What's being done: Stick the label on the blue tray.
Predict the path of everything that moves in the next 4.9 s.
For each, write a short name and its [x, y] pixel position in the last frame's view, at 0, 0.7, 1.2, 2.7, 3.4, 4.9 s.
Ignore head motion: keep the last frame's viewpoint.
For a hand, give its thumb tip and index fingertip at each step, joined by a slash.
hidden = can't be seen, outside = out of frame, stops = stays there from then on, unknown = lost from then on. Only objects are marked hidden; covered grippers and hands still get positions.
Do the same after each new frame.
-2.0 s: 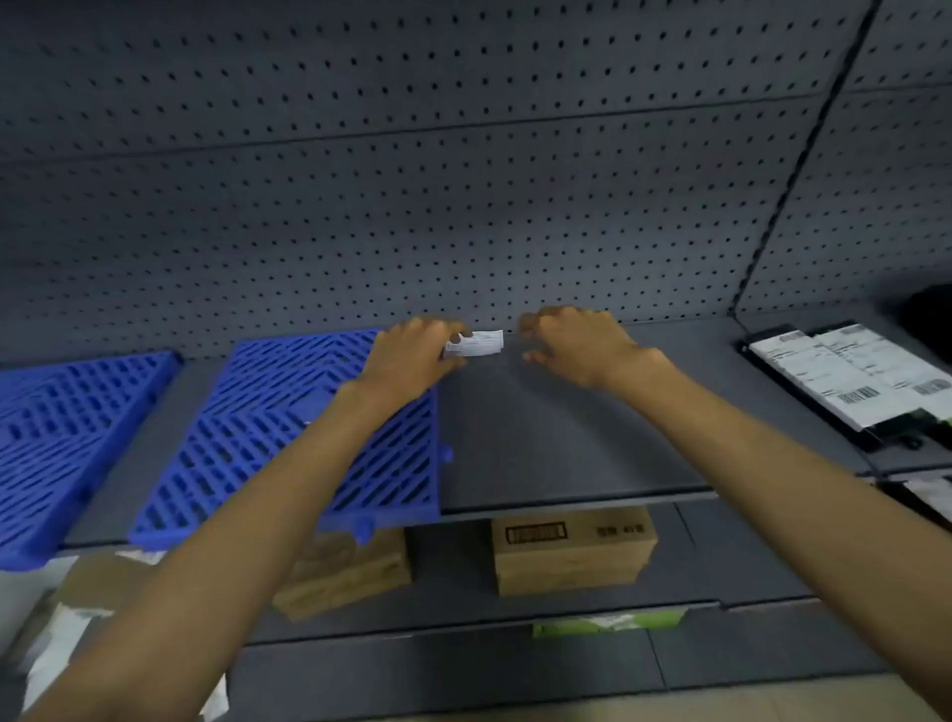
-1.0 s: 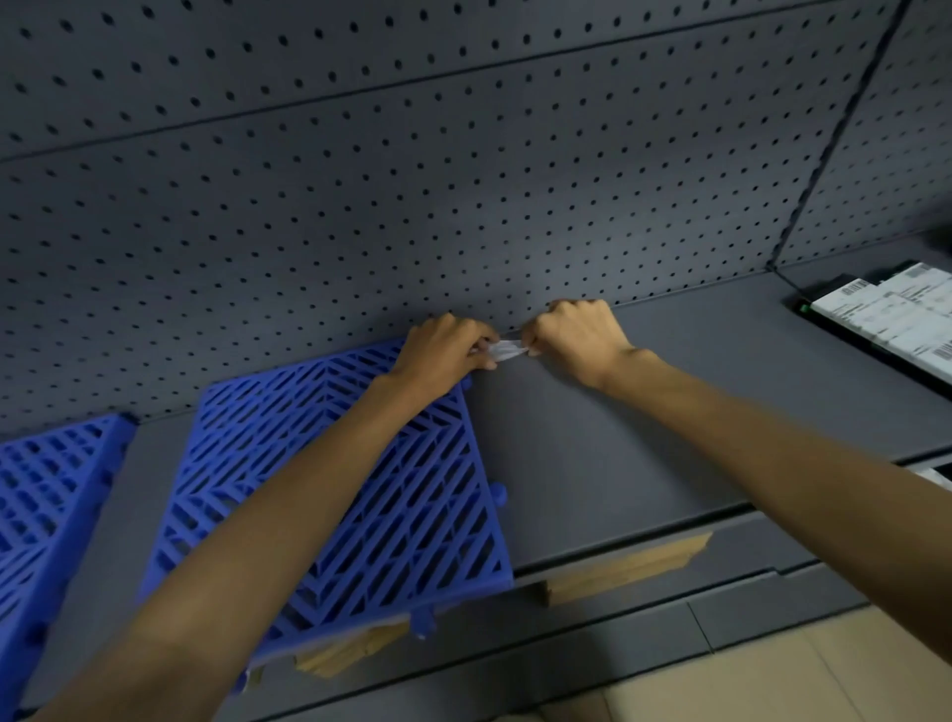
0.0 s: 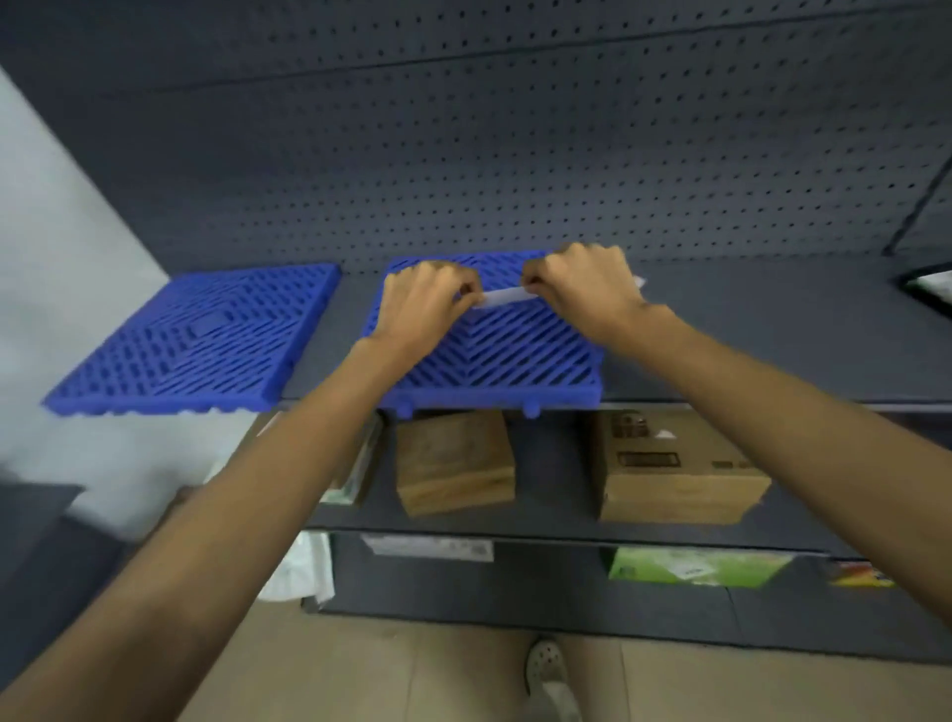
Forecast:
white paper label: [506, 296] [156, 369] [145, 382] [158, 384] stops
white paper label: [640, 281] [640, 281] [640, 281] [640, 281] [610, 274] [536, 302]
left hand: [481, 293]/[473, 294] [107, 381]/[124, 375] [92, 393]/[116, 385] [592, 298]/[587, 269] [620, 276]/[614, 254] [526, 307]/[510, 307]
right hand: [545, 279]/[542, 285] [193, 334]/[187, 347] [168, 378]/[162, 374] [672, 322]/[673, 295] [658, 270]/[646, 267] [575, 282]/[567, 286]

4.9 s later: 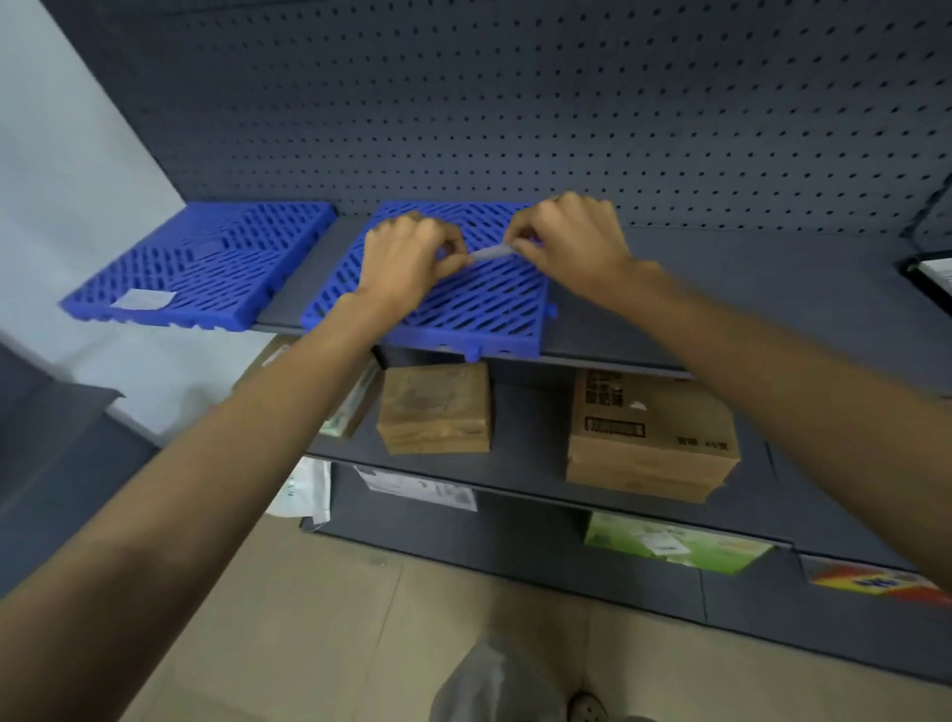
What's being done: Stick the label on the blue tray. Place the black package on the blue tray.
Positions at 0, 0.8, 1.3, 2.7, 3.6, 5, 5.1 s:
white paper label: [491, 253] [410, 317] hidden hidden hidden hidden hidden
black package with shipping label: outside outside outside outside outside [701, 240] [575, 268]
left hand: [470, 255]/[458, 254] [367, 304]/[378, 310] [442, 303]/[455, 296] outside outside [922, 332]/[819, 230] [768, 362]/[666, 265]
right hand: [517, 233]/[513, 236] [447, 320]/[436, 312] [522, 338]/[520, 317] outside outside outside [864, 307]/[864, 146]

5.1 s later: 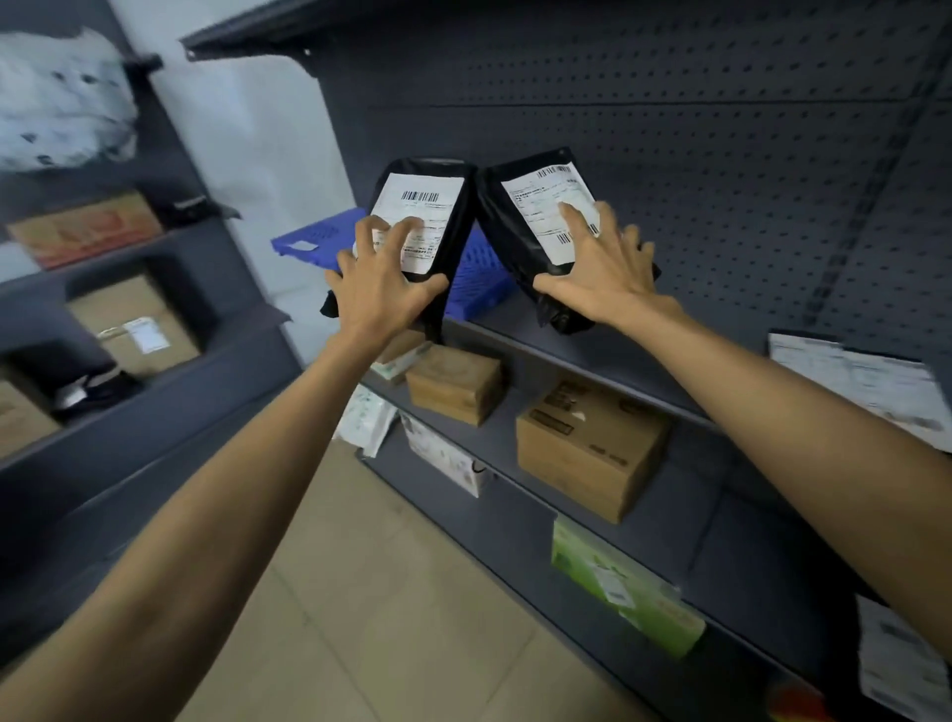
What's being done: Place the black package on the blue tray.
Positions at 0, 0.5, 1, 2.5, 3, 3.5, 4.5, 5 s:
black package with shipping label: [412, 235] [279, 238] [272, 198] [302, 219] stops
black package with shipping label: [553, 228] [380, 218] [347, 186] [372, 210] stops
left hand: [441, 277]/[415, 229] [304, 259]/[281, 228] [289, 209]/[272, 190] [369, 216]/[383, 204] [512, 303]/[533, 294] [908, 602]/[951, 609] unknown
right hand: [533, 283]/[567, 208] [379, 255]/[393, 201] [344, 209]/[358, 173] [411, 233]/[423, 227] [569, 366]/[581, 371] outside unknown

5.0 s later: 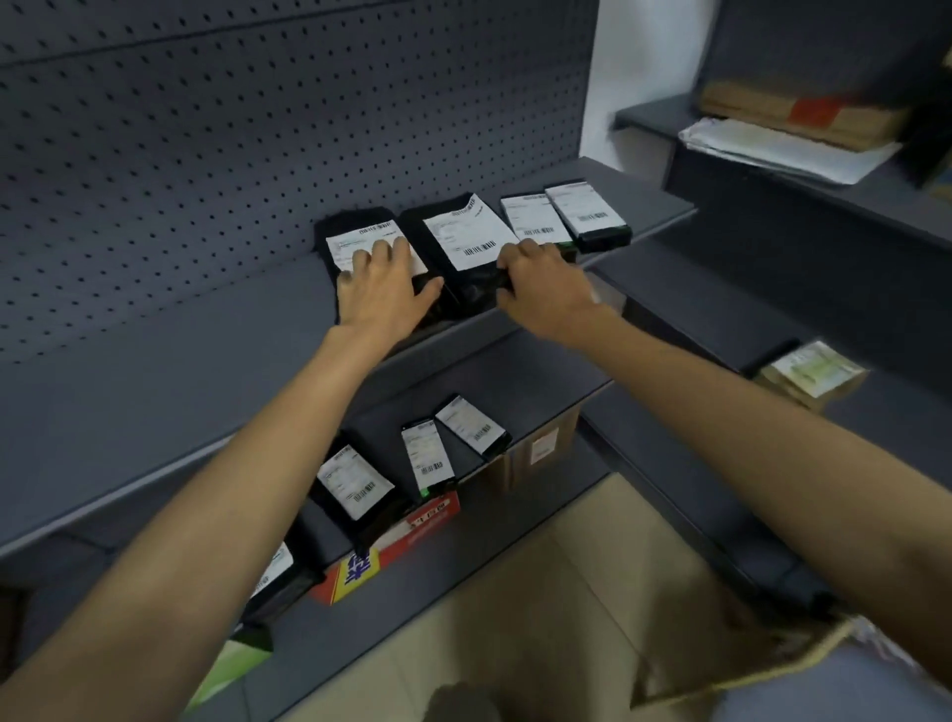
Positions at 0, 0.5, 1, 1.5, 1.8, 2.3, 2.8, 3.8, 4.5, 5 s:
black package with shipping label: [369, 260] [377, 264] [375, 272] [253, 313] outside hidden hidden hidden hidden hidden
black package with shipping label: [464, 244] [468, 234] [478, 243] [384, 250] [154, 384] hidden hidden hidden hidden hidden
left hand: [441, 278]/[401, 256] [449, 270]/[385, 252] [428, 294]/[365, 280] [341, 351]/[257, 338] [105, 552]/outside unknown
right hand: [501, 288]/[508, 259] [456, 280]/[486, 227] [472, 295]/[490, 236] [391, 312]/[394, 238] [202, 449]/[175, 354] unknown

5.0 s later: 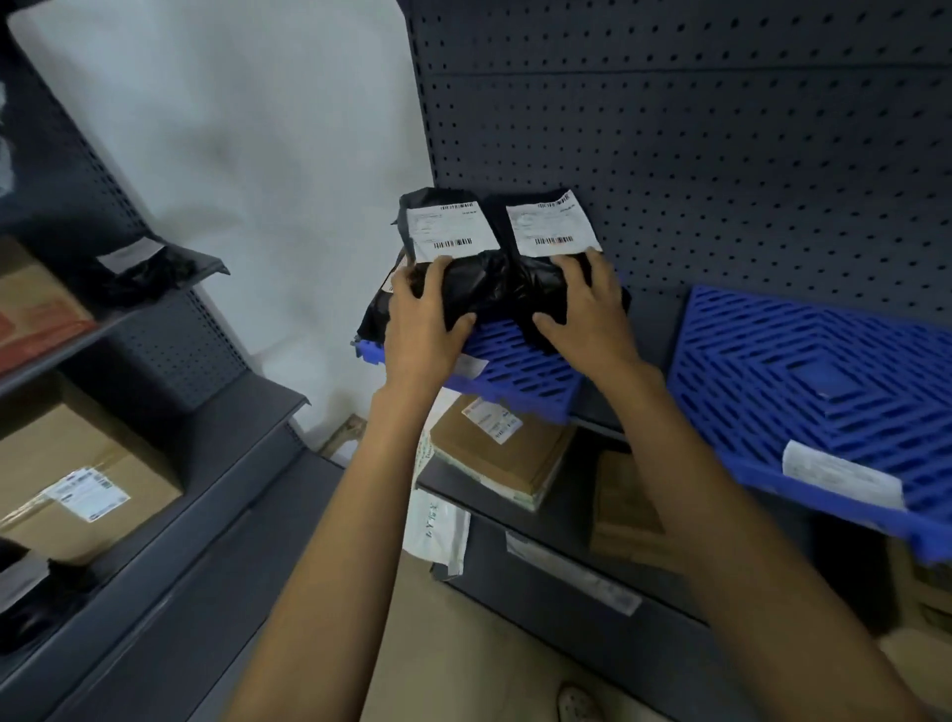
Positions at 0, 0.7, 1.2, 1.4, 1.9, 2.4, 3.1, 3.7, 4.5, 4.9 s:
black package with shipping label: [452, 250] [475, 280] stops
left hand: [472, 315]/[448, 262] [726, 619]/[742, 583] unknown
right hand: [538, 309]/[558, 257] outside/[923, 710] unknown

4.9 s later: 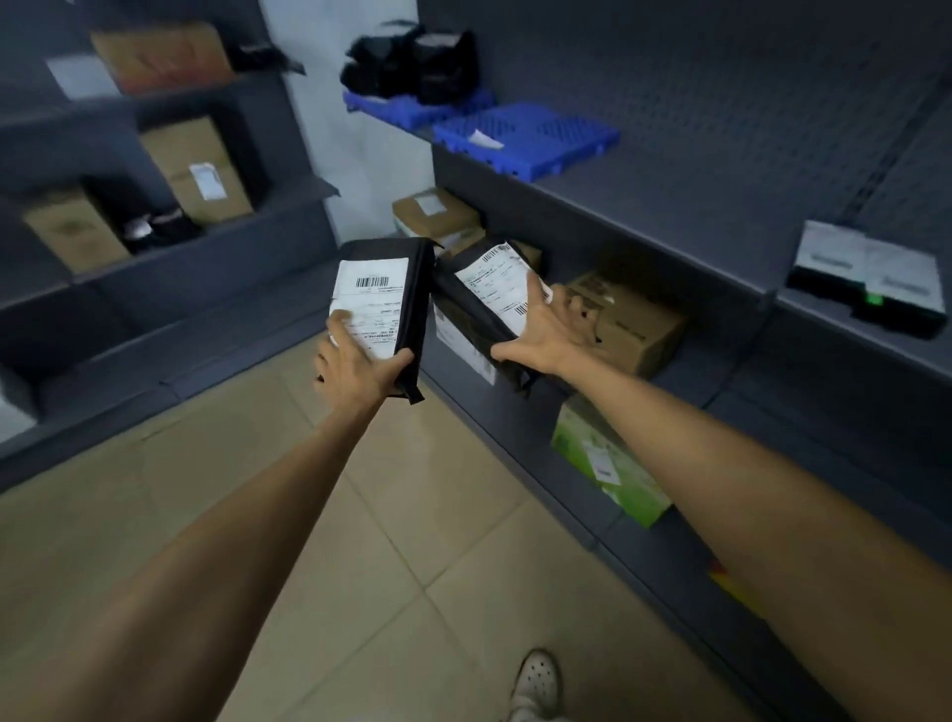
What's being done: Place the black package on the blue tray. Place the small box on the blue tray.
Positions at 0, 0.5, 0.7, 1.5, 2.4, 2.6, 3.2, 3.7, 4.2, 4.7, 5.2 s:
black package with shipping label: [376, 310] [343, 85] [354, 38] outside outside outside outside hidden hidden hidden hidden
black package with shipping label: [495, 298] [449, 68] [455, 28] [432, 5] [439, 4] [442, 7] [442, 7] hidden hidden hidden hidden
small black box with white label: [829, 262] [829, 262] [829, 262] [829, 262] [829, 262] [829, 262] [829, 262] [829, 262] [829, 262] [833, 241] [809, 237]
small black box with white label: [903, 284] [903, 284] [903, 284] [903, 284] [903, 284] [903, 284] [903, 284] [903, 284] [903, 284] [899, 271] [893, 257]
left hand: [408, 352]/[346, 322] [376, 125]/[319, 96] [381, 75]/[330, 48] outside [394, 25]/[389, 6] [386, 51]/[390, 37] [486, 95]/[496, 91] [667, 186]/[677, 185] [793, 266]/[800, 260] [866, 289]/[854, 266] [842, 276]/[838, 248]
right hand: [491, 353]/[532, 272] [456, 119]/[488, 38] [457, 70]/outside [430, 26]/outside [446, 43]/[455, 16] [446, 66]/[455, 49] [559, 117]/[569, 122] [771, 264]/[788, 277] [889, 353]/[922, 350] [863, 300]/[930, 283] [879, 285]/[917, 254]

